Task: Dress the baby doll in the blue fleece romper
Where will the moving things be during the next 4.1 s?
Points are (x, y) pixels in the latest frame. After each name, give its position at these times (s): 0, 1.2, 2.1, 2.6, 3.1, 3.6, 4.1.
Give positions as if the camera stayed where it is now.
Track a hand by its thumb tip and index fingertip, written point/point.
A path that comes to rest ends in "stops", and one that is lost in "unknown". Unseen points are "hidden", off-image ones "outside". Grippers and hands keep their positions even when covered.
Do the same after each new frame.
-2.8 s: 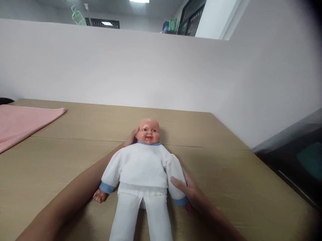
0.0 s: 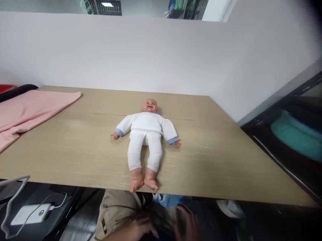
blue fleece romper: (170, 199) (168, 212) (170, 216) (171, 221) (170, 216) outside outside
left hand: outside (157, 202)/(155, 194) (185, 229)/(182, 231) (183, 224)/(190, 209) (183, 205)/(184, 197) (153, 240)/(146, 222) (151, 218)/(152, 211)
right hand: (174, 215)/(175, 203) (184, 192)/(184, 193) (192, 234)/(192, 236) (187, 216)/(185, 202) unknown

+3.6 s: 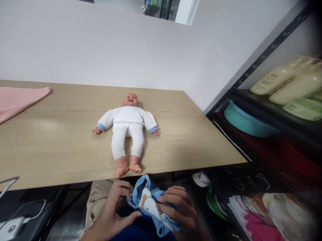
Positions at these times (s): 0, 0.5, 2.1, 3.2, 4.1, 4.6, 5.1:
blue fleece romper: (152, 206) (141, 199) (129, 169) (130, 159) (128, 163) (129, 158) (132, 160)
left hand: (139, 210)/(133, 197) (134, 187)/(135, 182) (125, 168)/(133, 163) (120, 167)/(128, 163) (117, 167)/(131, 163) (125, 167)/(131, 147) (121, 152)/(119, 149)
right hand: (168, 216)/(156, 206) (149, 177)/(147, 179) (130, 184)/(119, 160) (131, 162)/(125, 161) (135, 164)/(123, 164) (131, 173)/(118, 150) (131, 149)/(124, 141)

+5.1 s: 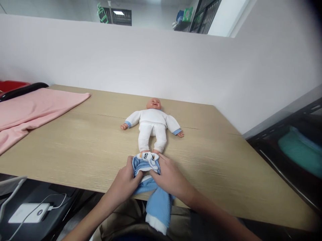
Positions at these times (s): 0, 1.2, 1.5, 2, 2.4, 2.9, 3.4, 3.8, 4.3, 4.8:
blue fleece romper: (152, 184) (153, 167) (153, 163) (154, 165) (157, 166) (159, 164) (157, 164) (158, 161) (156, 157) (159, 160)
left hand: (141, 169)/(138, 165) (136, 159)/(138, 153) (137, 162)/(140, 151) (134, 144)/(133, 149) (161, 158)/(156, 149) (160, 160)/(162, 156) (161, 155)/(164, 156) (151, 159)/(160, 159) (159, 149)/(162, 155) (159, 165)/(161, 164)
right hand: (152, 169)/(145, 158) (150, 162)/(148, 151) (148, 164)/(145, 153) (164, 154)/(161, 151) (160, 154)/(162, 155) (167, 153)/(159, 151) (170, 159)/(161, 159) (173, 166)/(160, 164) (168, 158)/(163, 163) (166, 165)/(163, 159)

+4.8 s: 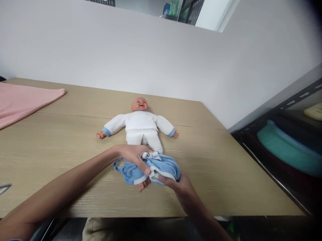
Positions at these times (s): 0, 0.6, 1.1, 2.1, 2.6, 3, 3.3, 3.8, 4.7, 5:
blue fleece romper: (151, 167) (153, 180) (154, 177) (151, 168) (148, 166) (150, 166) (150, 166) (149, 166) (148, 163) (146, 162)
left hand: (150, 178)/(153, 172) (153, 183)/(151, 173) (158, 179)/(156, 161) (151, 169)/(157, 160) (150, 172)/(152, 164) (152, 172)/(157, 162) (154, 166)/(163, 156) (154, 164)/(159, 156) (153, 165)/(156, 152) (142, 164)/(138, 150)
right hand: (159, 174)/(155, 164) (164, 186)/(165, 181) (166, 177)/(165, 173) (165, 174)/(164, 161) (160, 168)/(162, 165) (163, 173)/(159, 156) (164, 175)/(162, 159) (164, 173)/(158, 154) (167, 155)/(164, 153) (160, 148)/(160, 145)

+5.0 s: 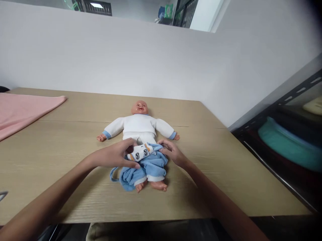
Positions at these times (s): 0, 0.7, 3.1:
blue fleece romper: (145, 165) (139, 157) (140, 152)
left hand: (140, 167)/(137, 153) (125, 140)/(124, 142) (124, 135)/(122, 139)
right hand: (158, 150)/(159, 148) (149, 141)/(152, 141) (156, 137)/(156, 138)

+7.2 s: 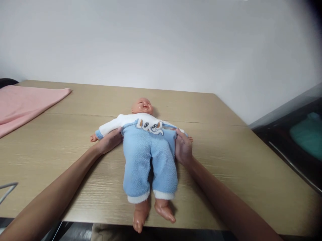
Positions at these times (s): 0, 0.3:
right hand: (174, 128)/(172, 130) (164, 129)/(165, 129)

